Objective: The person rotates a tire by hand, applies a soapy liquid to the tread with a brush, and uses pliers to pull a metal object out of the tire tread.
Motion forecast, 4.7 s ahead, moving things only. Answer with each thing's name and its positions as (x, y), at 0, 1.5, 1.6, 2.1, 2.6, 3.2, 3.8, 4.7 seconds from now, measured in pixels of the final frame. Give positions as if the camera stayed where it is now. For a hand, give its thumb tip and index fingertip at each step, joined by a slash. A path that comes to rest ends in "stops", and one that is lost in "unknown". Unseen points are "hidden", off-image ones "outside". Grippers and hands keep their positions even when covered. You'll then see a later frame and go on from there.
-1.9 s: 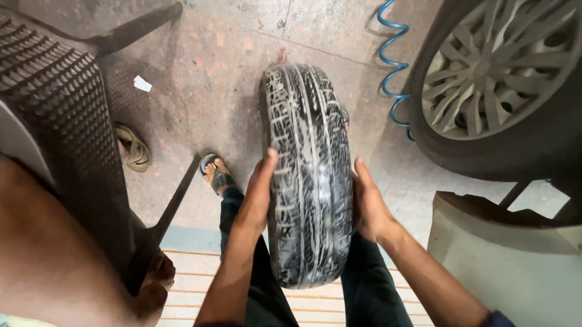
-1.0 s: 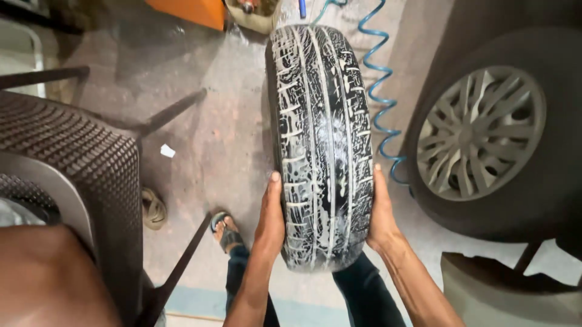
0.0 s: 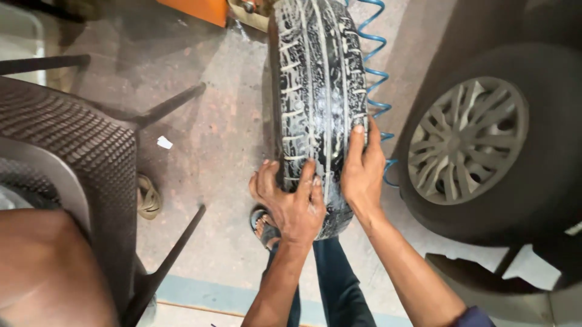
soapy black car tire: (318, 114) (322, 122) (324, 121) (328, 116) (325, 128) (323, 116) (326, 118) (328, 121)
left hand: (318, 177)/(311, 160) (301, 140)/(268, 114) (298, 136)/(267, 112) (302, 139)/(274, 115) (258, 95)/(248, 91) (274, 147)/(280, 140) (278, 147)/(279, 143) (288, 144)/(274, 130)
right hand: (362, 128)/(369, 113) (362, 126)/(377, 112) (362, 127)/(375, 114) (360, 129)/(377, 116) (361, 125)/(380, 114) (376, 134)/(376, 117) (379, 129)/(376, 113) (376, 128)/(376, 115)

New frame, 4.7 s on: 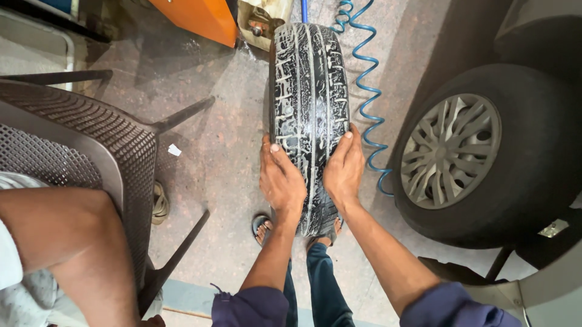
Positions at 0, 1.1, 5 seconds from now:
soapy black car tire: (310, 127) (310, 125) (303, 62)
left hand: (275, 146)/(265, 135) (311, 152)/(301, 137) (296, 100)/(293, 113)

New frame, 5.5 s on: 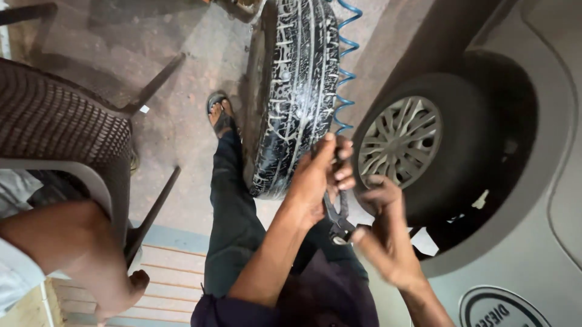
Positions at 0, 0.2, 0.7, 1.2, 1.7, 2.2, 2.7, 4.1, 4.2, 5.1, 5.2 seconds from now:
soapy black car tire: (293, 95) (293, 95) (287, 95) (284, 100) (283, 101) (278, 107) (278, 110) (271, 76) (271, 80) (279, 115) (278, 116)
dark metal pliers: (337, 213) (349, 193) (339, 144) (325, 131) (322, 124) (319, 117) (316, 120) (345, 112) (335, 119) (315, 101) (310, 95)
left hand: (332, 135)/(351, 145) (353, 142)/(358, 140) (302, 106)/(258, 81) (280, 95)/(259, 81) (283, 95)/(258, 87) (282, 89)/(258, 81) (283, 90)/(259, 80) (273, 78)/(249, 70) (273, 91)/(249, 79) (299, 73)/(314, 50) (300, 58)/(318, 46)
right hand: (354, 234)/(350, 200) (342, 202)/(336, 198) (332, 154)/(334, 145) (317, 139)/(330, 143) (318, 135)/(329, 131) (321, 130)/(325, 127) (313, 133)/(319, 134) (332, 124)/(336, 115) (328, 128)/(333, 122) (305, 109)/(331, 95) (302, 102)/(326, 84)

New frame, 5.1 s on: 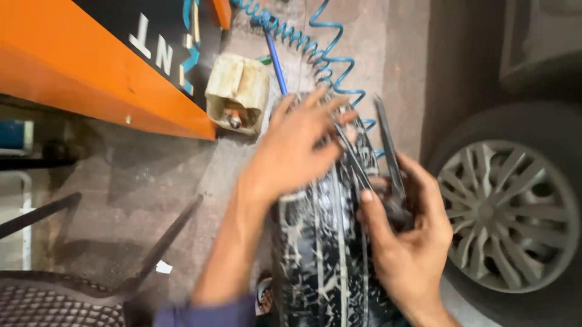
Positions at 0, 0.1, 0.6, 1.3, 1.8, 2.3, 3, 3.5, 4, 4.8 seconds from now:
soapy black car tire: (335, 218) (330, 222) (373, 250) (397, 292) (399, 295) (403, 296) (404, 295) (404, 288) (396, 284) (392, 289)
dark metal pliers: (382, 177) (373, 169) (431, 190) outside outside outside hidden hidden outside outside
left hand: (341, 149)/(348, 114) (332, 132)/(348, 113) (353, 145)/(344, 130) (432, 276)/(411, 233) (434, 275)/(413, 235) (437, 274)/(420, 238) (438, 273)/(419, 236) (436, 268)/(422, 234) (432, 268)/(416, 235) (430, 264)/(411, 240)
right hand: (372, 195)/(403, 160) (364, 184)/(391, 145) (423, 197)/(452, 172) outside outside outside unknown

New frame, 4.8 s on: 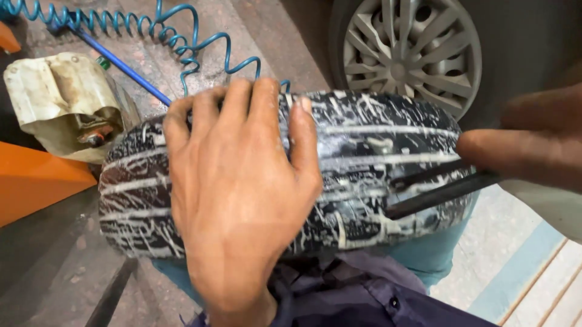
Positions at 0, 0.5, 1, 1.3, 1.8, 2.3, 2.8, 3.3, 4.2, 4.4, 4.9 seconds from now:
soapy black car tire: (289, 177) (301, 181) (318, 183) (320, 184) (322, 180) (296, 174) (289, 182) (308, 191) (318, 191) stops
dark metal pliers: (459, 180) (464, 161) (529, 80) outside outside (520, 173) (551, 218) (514, 299) (483, 265) (483, 276) (481, 270)
left hand: (300, 104)/(268, 98) (302, 101)/(272, 93) (296, 107)/(279, 83) (290, 107)/(275, 88) (304, 103)/(284, 84) (299, 102)/(278, 85) (302, 108)/(274, 87) (346, 129)/(311, 100) (394, 137)/(355, 90) (395, 137)/(358, 96) (392, 131)/(360, 111)
right hand: (480, 160)/(482, 155) (508, 159)/(453, 139) (525, 134)/(502, 112) outside outside outside outside/(581, 161) (508, 309)/(491, 258) (485, 310)/(498, 225) (497, 319)/(492, 245) (492, 306)/(499, 231)

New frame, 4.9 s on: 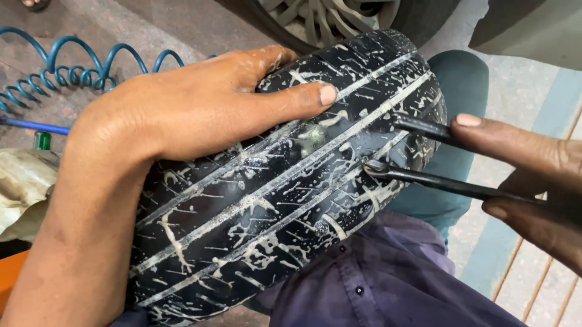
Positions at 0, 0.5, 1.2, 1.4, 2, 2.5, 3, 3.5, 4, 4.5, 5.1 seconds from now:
soapy black car tire: (282, 182) (275, 183) (271, 174) (270, 170) (272, 170) (273, 173) (272, 179) (272, 177) (269, 165) (276, 165) (279, 166)
dark metal pliers: (473, 174) (475, 177) (461, 193) (455, 196) (451, 188) (514, 188) (460, 188) (460, 192) (468, 182) (440, 208) (433, 205)
left hand: (321, 94)/(287, 75) (321, 104)/(267, 44) (317, 95)/(287, 52) (317, 80)/(290, 51) (306, 58)/(305, 49) (289, 54)/(305, 99) (297, 60)/(316, 86) (294, 59)/(310, 79) (295, 61)/(291, 61) (294, 60)/(273, 50) (283, 48)/(280, 64)
right hand: (494, 203)/(477, 129) (496, 198)/(444, 129) (470, 223)/(436, 139) (462, 244)/(453, 162) (452, 217)/(435, 137) (460, 222)/(514, 134) (458, 226)/(472, 142) (460, 228)/(472, 147) (459, 209)/(429, 117) (432, 249)/(439, 165) (432, 239)/(453, 160)

